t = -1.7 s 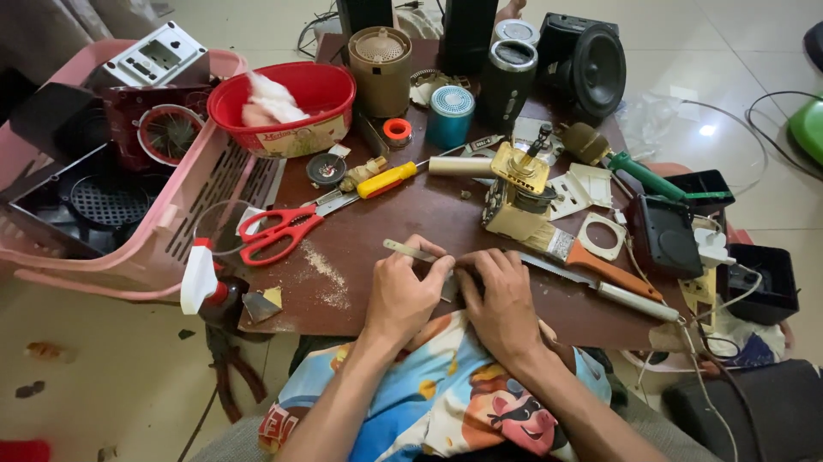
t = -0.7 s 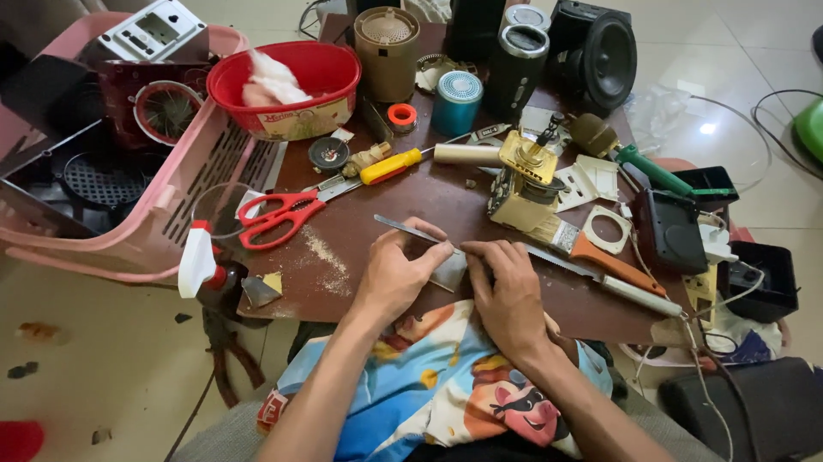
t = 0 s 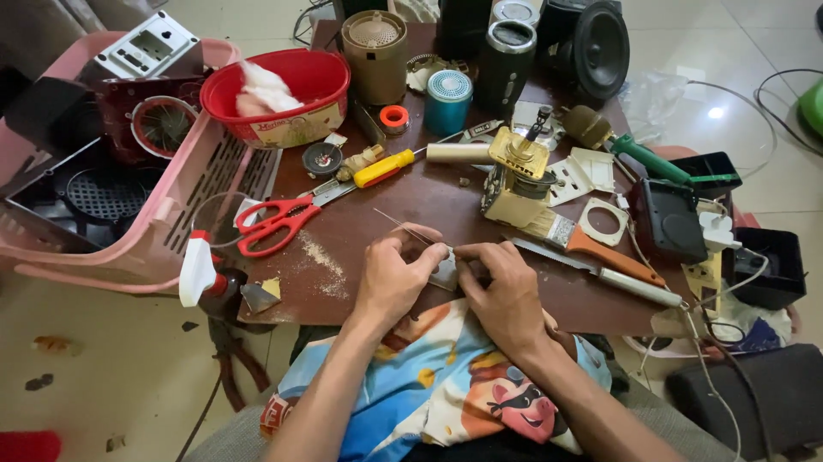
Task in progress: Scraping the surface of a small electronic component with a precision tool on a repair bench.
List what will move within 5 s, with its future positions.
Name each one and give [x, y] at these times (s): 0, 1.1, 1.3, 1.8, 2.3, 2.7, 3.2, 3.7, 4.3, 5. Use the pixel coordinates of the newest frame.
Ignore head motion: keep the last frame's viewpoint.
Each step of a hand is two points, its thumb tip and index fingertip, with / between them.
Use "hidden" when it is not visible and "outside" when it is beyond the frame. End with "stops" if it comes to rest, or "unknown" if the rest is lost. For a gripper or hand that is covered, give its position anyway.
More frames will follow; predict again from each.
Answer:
metal tweezers: [413, 231] [414, 234] [414, 234] [411, 233] [415, 234] [417, 237] [417, 236] [410, 241] [409, 245] [416, 248]
left hand: [442, 248]/[442, 240] [442, 250]/[445, 239] [442, 250]/[444, 240] [447, 251]/[443, 239] [448, 251]/[446, 244] [451, 253]/[449, 244] [450, 250]/[446, 247] [429, 242]/[423, 247] [433, 246]/[428, 248] [437, 244]/[433, 245]
right hand: [460, 265]/[456, 254] [454, 268]/[461, 262] [452, 268]/[459, 264] [458, 267]/[461, 255] [457, 268]/[465, 249] [460, 267]/[466, 248] [459, 268]/[467, 250] [433, 283]/[464, 252] stops

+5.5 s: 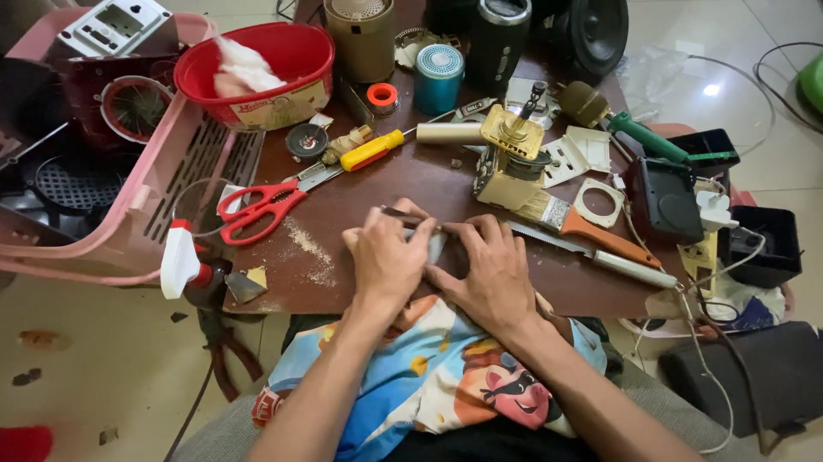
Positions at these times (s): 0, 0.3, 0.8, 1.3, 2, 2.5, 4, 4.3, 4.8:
metal tweezers: [409, 218] [408, 217] [428, 231] [383, 212] [425, 231] hidden [419, 227] [415, 228] [386, 234]
tiny copper-colored component: [440, 227] [438, 227] hidden hidden hidden hidden hidden hidden [433, 245]
left hand: [431, 225]/[421, 226] [432, 222]/[422, 222] [454, 235]/[444, 236] [409, 216]/[400, 219] [442, 235]/[436, 235] [430, 231]/[425, 229] [441, 234]/[433, 236] [439, 238]/[428, 237] [426, 239]/[417, 240]

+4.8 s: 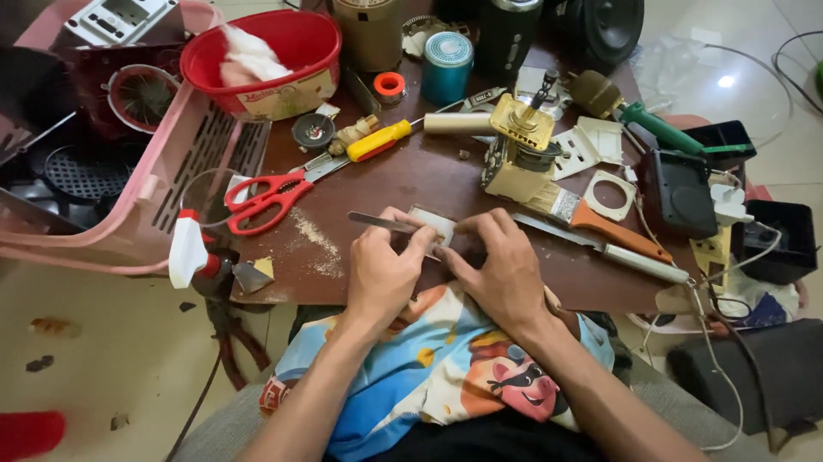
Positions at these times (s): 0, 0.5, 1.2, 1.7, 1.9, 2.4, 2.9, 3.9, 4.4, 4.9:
metal tweezers: [392, 226] [396, 224] [399, 225] [405, 241] [421, 243] [409, 237] [412, 242] [425, 235] [415, 242] [384, 220]
gray square sanding pad: [433, 230] [433, 231] [433, 231] [428, 229] [430, 229] [430, 227] [428, 229] [431, 228] [427, 231] [418, 220]
left hand: [433, 231]/[424, 232] [439, 235]/[435, 224] [441, 234]/[442, 229] [433, 251]/[433, 247] [442, 241]/[442, 239] [438, 241]/[438, 237] [438, 245]/[438, 241] [441, 238]/[441, 236] [437, 251]/[435, 252] [406, 238]/[404, 236]

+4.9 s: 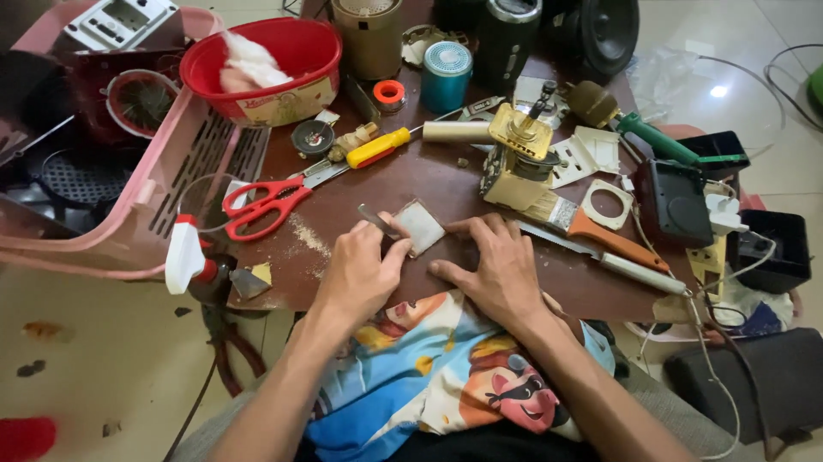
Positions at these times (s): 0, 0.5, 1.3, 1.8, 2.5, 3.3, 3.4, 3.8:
metal tweezers: [383, 227] [401, 242] [404, 248] [401, 244] [389, 237] [382, 247] [384, 257] [393, 260]
gray square sanding pad: [418, 227] [429, 252] [431, 251] [432, 250] [428, 248] stops
left hand: [406, 245]/[403, 243] [418, 267]/[417, 263] [421, 268]/[418, 267] [411, 266]/[412, 260] [403, 255]/[402, 252] [403, 246]/[403, 248] stops
right hand: [430, 266]/[450, 231] [432, 285]/[417, 223] [427, 281]/[419, 227] [426, 282]/[417, 226] [419, 275]/[421, 221] [415, 270]/[425, 223] stops

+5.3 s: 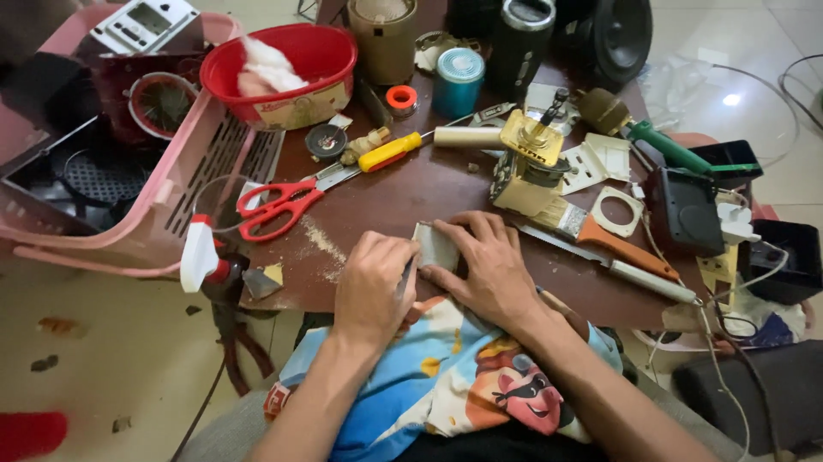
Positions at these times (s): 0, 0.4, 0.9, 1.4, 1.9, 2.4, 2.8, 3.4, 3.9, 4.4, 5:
metal tweezers: [405, 272] [407, 273] [402, 274] [396, 257] [385, 254] [387, 244] [381, 241] [384, 240] [373, 240] [405, 240] hidden
left hand: [415, 257]/[420, 252] [417, 255]/[422, 251] [415, 261]/[417, 259] [417, 253]/[412, 249] [429, 257]/[423, 246] [418, 246]/[423, 235] [412, 239]/[416, 229] [413, 242]/[417, 233] [401, 239]/[404, 238] [420, 245]/[412, 246] [437, 292]/[419, 275]
right hand: [425, 269]/[435, 225] [424, 270]/[437, 227] [424, 271]/[436, 224] [417, 268]/[458, 230] [438, 257]/[440, 253] [445, 245]/[445, 246] [446, 244]/[447, 245] [444, 246]/[444, 246] [432, 260]/[455, 218] [428, 269]/[456, 229] [429, 268]/[459, 225]

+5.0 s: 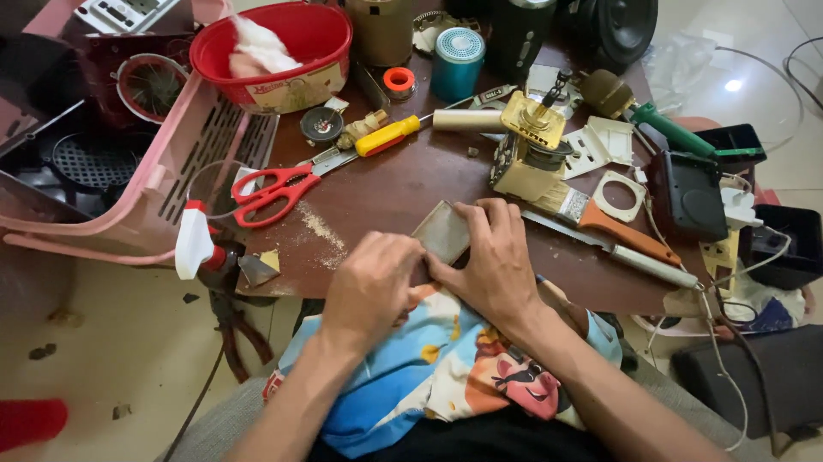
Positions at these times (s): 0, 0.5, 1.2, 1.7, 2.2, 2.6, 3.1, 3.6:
metal tweezers: hidden hidden [357, 240] [401, 231] [398, 223] [365, 210] [363, 211] [358, 209]
gray square sanding pad: [441, 232] [441, 232] [460, 232] [454, 243] [447, 243] [475, 190] [459, 240] [482, 222]
tiny copper-colored component: hidden hidden [401, 223] [433, 228] [440, 228] [424, 208] [425, 211] [413, 203]
left hand: [436, 278]/[418, 262] [426, 258]/[427, 267] [392, 232]/[391, 236] [423, 229]/[422, 234] [421, 221]/[421, 228] [388, 210]/[394, 214] [386, 212]/[390, 218] [383, 203]/[388, 206]
right hand: [428, 254]/[459, 210] [431, 258]/[457, 209] [487, 205]/[479, 218] [470, 208]/[467, 216] [461, 211]/[463, 219] [483, 201]/[480, 168] [441, 261]/[450, 232] [512, 213]/[508, 215]

